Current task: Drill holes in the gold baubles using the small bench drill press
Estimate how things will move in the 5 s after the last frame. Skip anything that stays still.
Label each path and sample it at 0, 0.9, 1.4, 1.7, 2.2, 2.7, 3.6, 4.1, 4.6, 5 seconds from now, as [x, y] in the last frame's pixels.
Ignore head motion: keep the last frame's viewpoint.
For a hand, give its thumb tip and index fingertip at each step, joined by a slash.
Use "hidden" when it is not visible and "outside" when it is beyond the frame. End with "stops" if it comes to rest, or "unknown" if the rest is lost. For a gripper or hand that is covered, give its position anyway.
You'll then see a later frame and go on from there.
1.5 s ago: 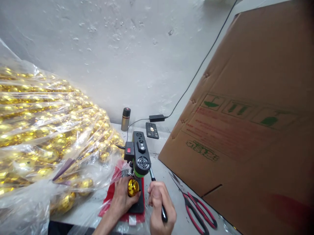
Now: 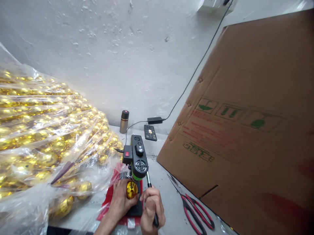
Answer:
drill press feed lever: [152, 198] [155, 196] [154, 194] [153, 194] [153, 195] [154, 196] [157, 192] [153, 198] stops
gold faceted bauble: [132, 190] [131, 191] [116, 216] hidden hidden hidden hidden hidden hidden hidden
gold faceted bauble: hidden hidden hidden hidden [116, 182] [129, 189] [132, 191] stops
left hand: [135, 194]/[132, 183] [135, 195]/[133, 182] [108, 171]/[108, 168] [111, 158]/[107, 158] [116, 179]/[115, 174] [130, 196]/[127, 181] [133, 197]/[131, 182] stops
right hand: [151, 199]/[143, 207] [153, 191]/[146, 201] [152, 187]/[145, 201] [151, 188]/[144, 203] [151, 190]/[146, 202] [151, 192]/[145, 203] [154, 185]/[148, 199] [152, 196]/[144, 210] stops

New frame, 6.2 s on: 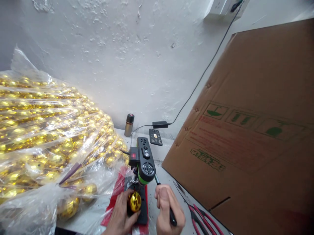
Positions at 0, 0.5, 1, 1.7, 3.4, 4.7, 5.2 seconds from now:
drill press feed lever: [164, 198] [160, 203] [159, 204] [164, 198] [158, 204] hidden [161, 199]
gold faceted bauble: hidden hidden [113, 173] [130, 193] [136, 198] [137, 196] hidden
right hand: [161, 193]/[153, 205] [159, 196]/[151, 211] [158, 197]/[152, 211] [162, 188]/[156, 204] [159, 206]/[148, 220] unknown

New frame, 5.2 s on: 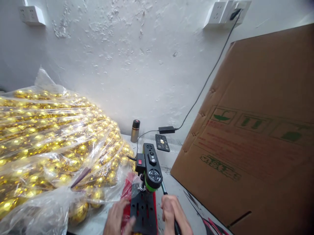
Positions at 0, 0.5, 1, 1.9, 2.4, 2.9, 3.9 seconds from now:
drill press feed lever: [169, 207] [170, 206] [171, 206] [171, 210] hidden hidden [167, 215]
gold faceted bauble: hidden [119, 176] [136, 201] [143, 204] [143, 206] stops
left hand: [128, 212]/[128, 201] [122, 177]/[120, 171] [138, 204]/[134, 193] [146, 209]/[141, 197] [145, 211]/[141, 199] stops

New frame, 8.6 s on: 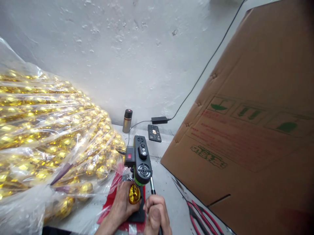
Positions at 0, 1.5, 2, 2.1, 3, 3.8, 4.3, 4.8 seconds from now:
gold faceted bauble: [134, 194] [132, 198] outside outside hidden hidden hidden hidden
gold faceted bauble: hidden hidden hidden hidden [111, 174] [130, 190] [131, 191] [132, 193]
left hand: [137, 200]/[135, 188] [138, 201]/[135, 185] [103, 173]/[106, 171] [104, 171]/[106, 169] [115, 180]/[112, 169] [133, 196]/[128, 182] [135, 199]/[134, 183] [137, 197]/[134, 184]
right hand: [155, 205]/[145, 221] [156, 198]/[148, 210] [154, 195]/[147, 206] [154, 195]/[148, 208] [156, 198]/[149, 212] [156, 198]/[147, 210] [155, 199]/[147, 210] [154, 200]/[145, 208]

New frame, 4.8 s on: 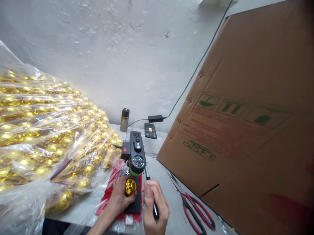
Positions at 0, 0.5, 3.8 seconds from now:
drill press feed lever: [151, 191] [150, 195] [155, 184]
left hand: [134, 191]/[132, 179] [134, 192]/[133, 181] [117, 174]/[118, 171]
right hand: [147, 188]/[140, 195] [148, 195]/[139, 204] [152, 173]/[145, 190]

